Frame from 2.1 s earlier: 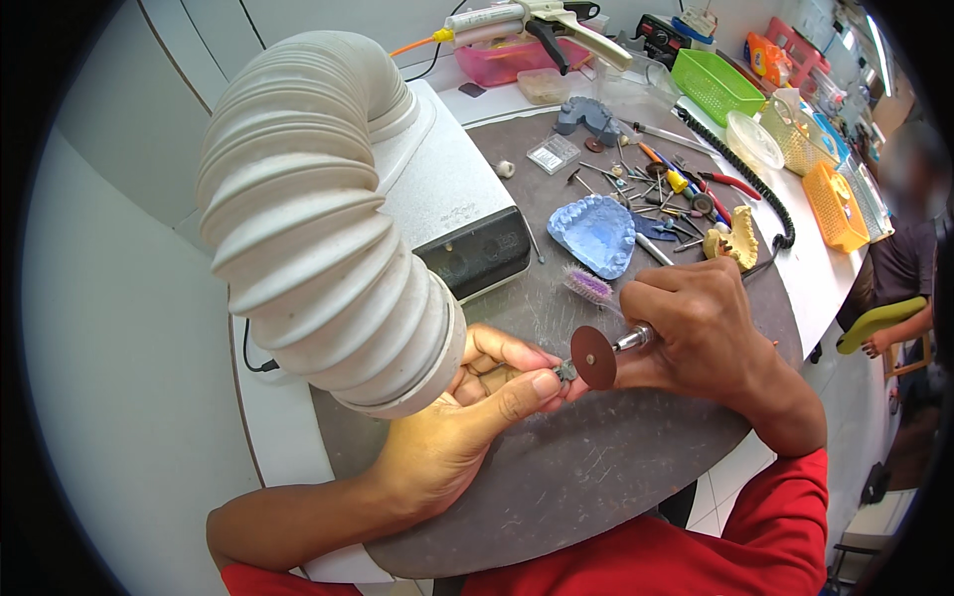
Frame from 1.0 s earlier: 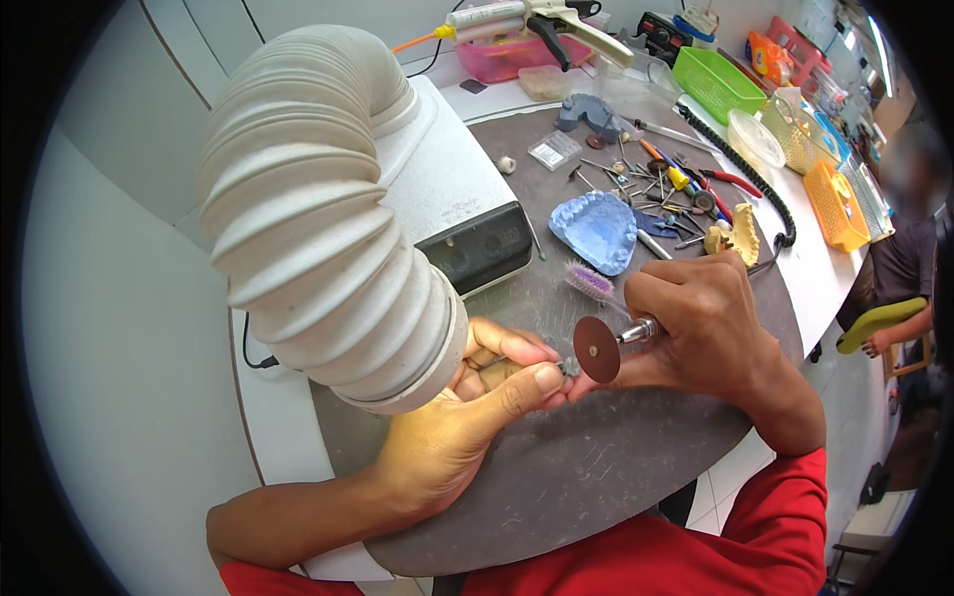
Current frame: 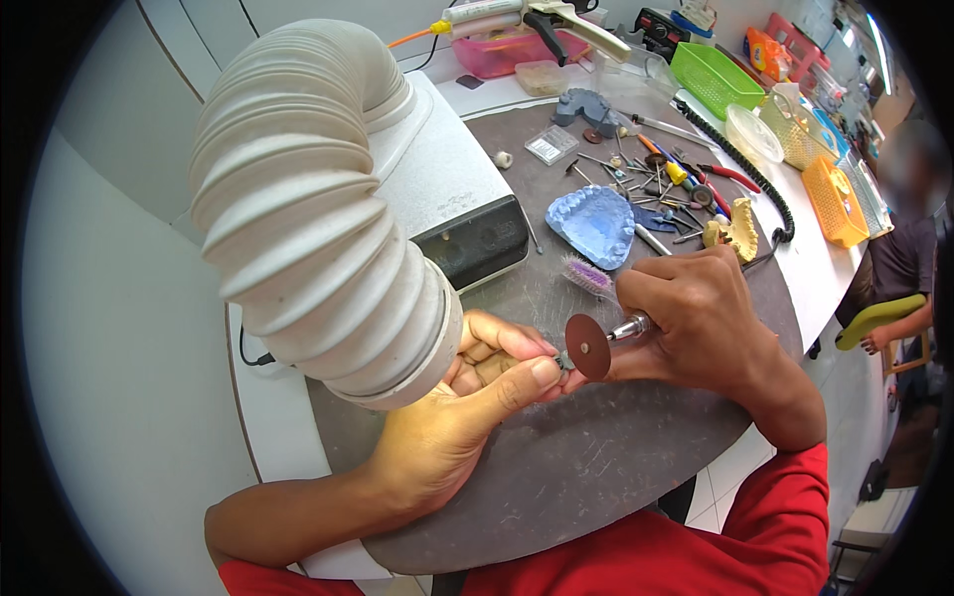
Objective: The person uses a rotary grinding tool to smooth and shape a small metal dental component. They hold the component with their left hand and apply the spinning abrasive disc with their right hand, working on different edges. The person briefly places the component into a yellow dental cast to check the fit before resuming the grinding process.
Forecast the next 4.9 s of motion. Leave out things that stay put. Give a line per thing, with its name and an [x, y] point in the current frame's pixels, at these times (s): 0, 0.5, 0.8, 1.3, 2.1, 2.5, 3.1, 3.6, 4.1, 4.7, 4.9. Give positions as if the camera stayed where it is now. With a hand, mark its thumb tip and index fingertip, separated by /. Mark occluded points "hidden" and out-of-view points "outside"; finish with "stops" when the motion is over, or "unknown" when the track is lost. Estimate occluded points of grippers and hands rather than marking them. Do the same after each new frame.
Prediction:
rotary grinding handpiece with brown disc: [630, 326] [632, 325] [633, 324] [634, 324] [635, 323] [634, 322] [635, 323] [634, 325] [649, 316] [639, 323] [637, 324]

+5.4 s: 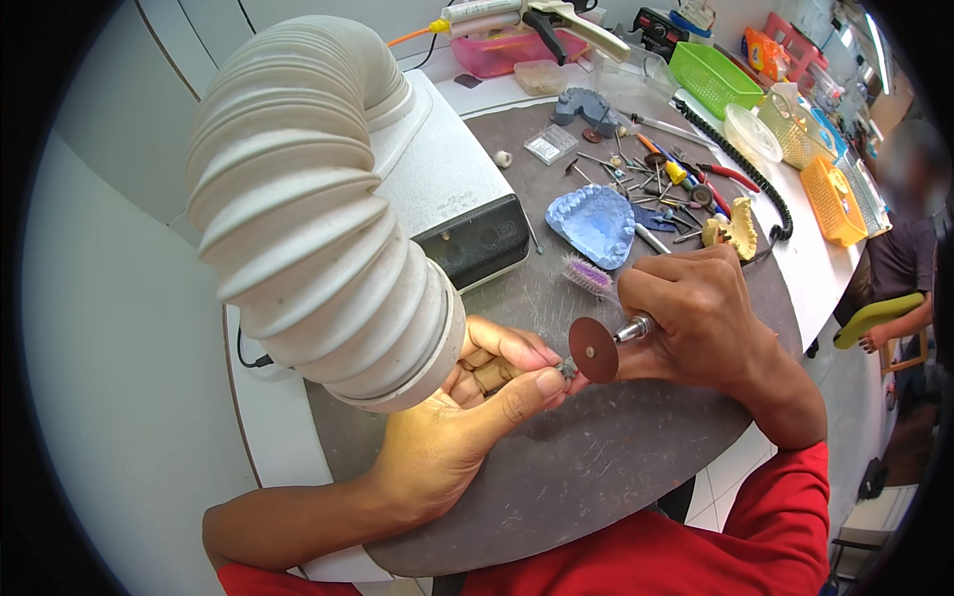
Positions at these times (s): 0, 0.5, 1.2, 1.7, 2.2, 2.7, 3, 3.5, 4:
rotary grinding handpiece with brown disc: [635, 328] [639, 326] [634, 329] [634, 330] [666, 314] [673, 302] [665, 308] stops
small metal dental component: [566, 368] [565, 365] [564, 366] [565, 368] [544, 344] stops
left hand: [548, 391]/[529, 361] [544, 381]/[531, 362] [541, 376]/[527, 358] [542, 382]/[529, 356] [532, 361]/[507, 329] [530, 366]/[504, 311] [525, 359]/[511, 325] [524, 353]/[514, 328] [529, 359]/[529, 323]
right hand: [582, 371]/[648, 317] [581, 368]/[649, 316] [582, 370]/[644, 315] [582, 371]/[648, 317] [594, 354]/[670, 309] [607, 348]/[676, 303] [605, 349]/[669, 305] stops

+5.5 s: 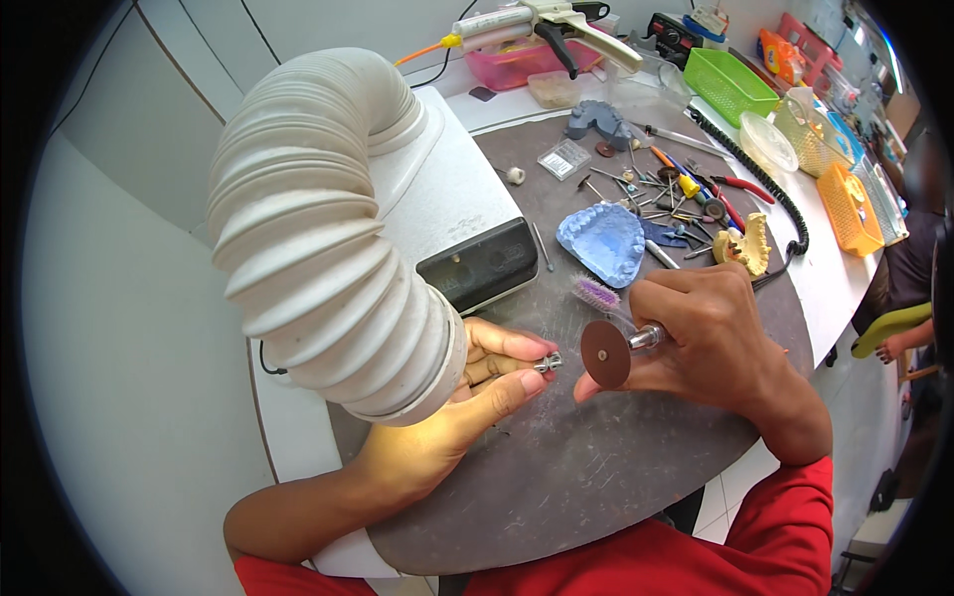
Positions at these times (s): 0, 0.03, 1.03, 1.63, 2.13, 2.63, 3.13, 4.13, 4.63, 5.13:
rotary grinding handpiece with brown disc: [645, 338] [648, 337] [671, 324] [673, 323] [671, 322] [652, 346] [641, 354] [637, 354] [636, 354] [648, 344]
small metal dental component: [549, 362] [551, 367] [541, 358] [530, 384] [534, 389] [555, 374] [559, 375] [561, 388] [558, 374] [544, 364]
left hand: [539, 387]/[541, 358] [539, 389]/[544, 360] [516, 362]/[525, 336] [505, 395]/[534, 359] [513, 391]/[538, 377] [543, 401]/[531, 370] [542, 394]/[536, 372] [548, 405]/[538, 389] [546, 390]/[546, 362] [531, 376]/[536, 347]
right hand: [593, 378]/[648, 326] [594, 377]/[649, 325] [608, 367]/[674, 321] [611, 360]/[674, 320] [611, 360]/[674, 320] [601, 386]/[662, 338] [587, 403]/[658, 346] unknown

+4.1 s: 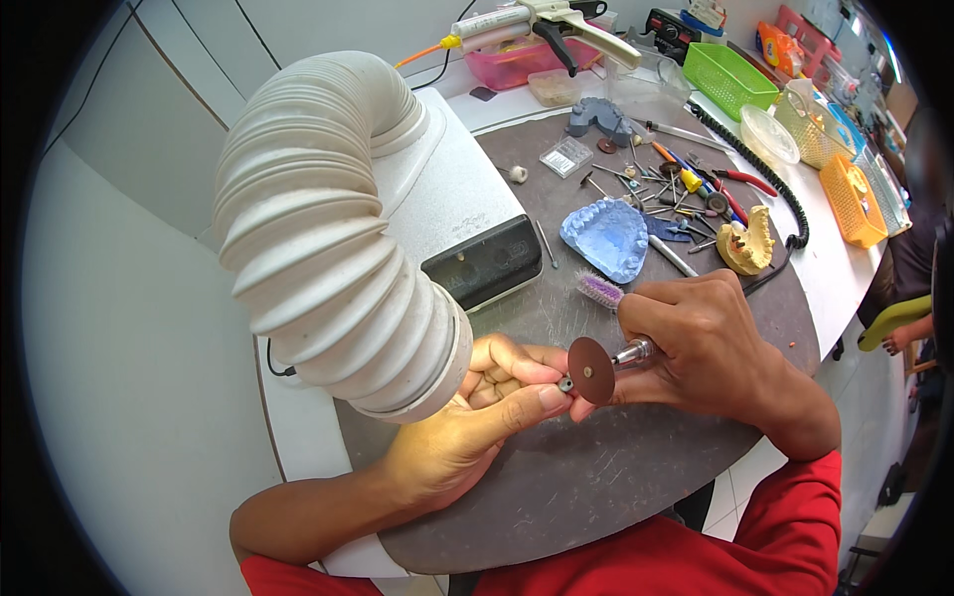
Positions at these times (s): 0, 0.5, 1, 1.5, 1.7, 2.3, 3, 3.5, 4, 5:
rotary grinding handpiece with brown disc: [642, 348] [641, 348] [653, 338] [648, 337] [647, 338] [640, 343] [641, 348] [640, 349] [637, 351] [684, 301]
small metal dental component: [566, 383] [563, 369] [549, 360] [546, 359] [550, 355] [562, 371] [562, 376] [561, 378] [560, 378] [554, 359]
left hand: [554, 400]/[543, 385] [551, 385]/[551, 358] [536, 372]/[541, 343] [535, 373]/[545, 344] [530, 368]/[543, 341] [543, 385]/[548, 338] [548, 389]/[551, 328] [546, 389]/[552, 331] [548, 398]/[552, 342] [524, 379]/[535, 350]

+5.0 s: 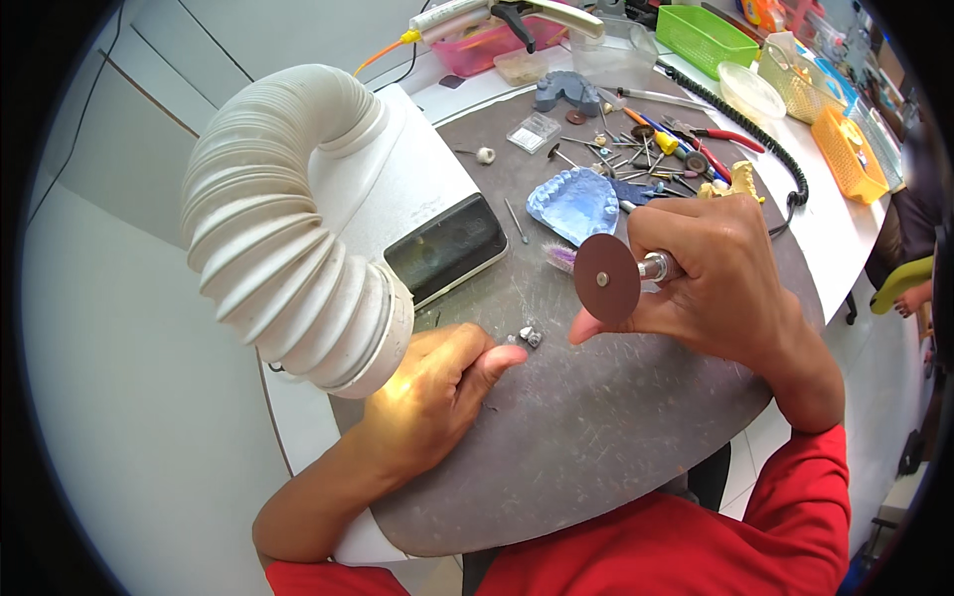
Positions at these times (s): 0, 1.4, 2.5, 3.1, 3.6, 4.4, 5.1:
rotary grinding handpiece with brown disc: [656, 267] [651, 289] [613, 328] hidden hidden [651, 291] [645, 283]
small metal dental component: [528, 337] [523, 344] [532, 357] [532, 366] [533, 367] [507, 350] [508, 353]
left hand: [499, 359]/[507, 329] [516, 370]/[516, 327] [516, 370]/[511, 357] [520, 383]/[514, 362] [522, 385]/[513, 362] [499, 366]/[504, 331] [501, 367]/[507, 335]
right hand: [585, 326]/[647, 271] [593, 334]/[647, 287] [568, 373]/[642, 318] unknown

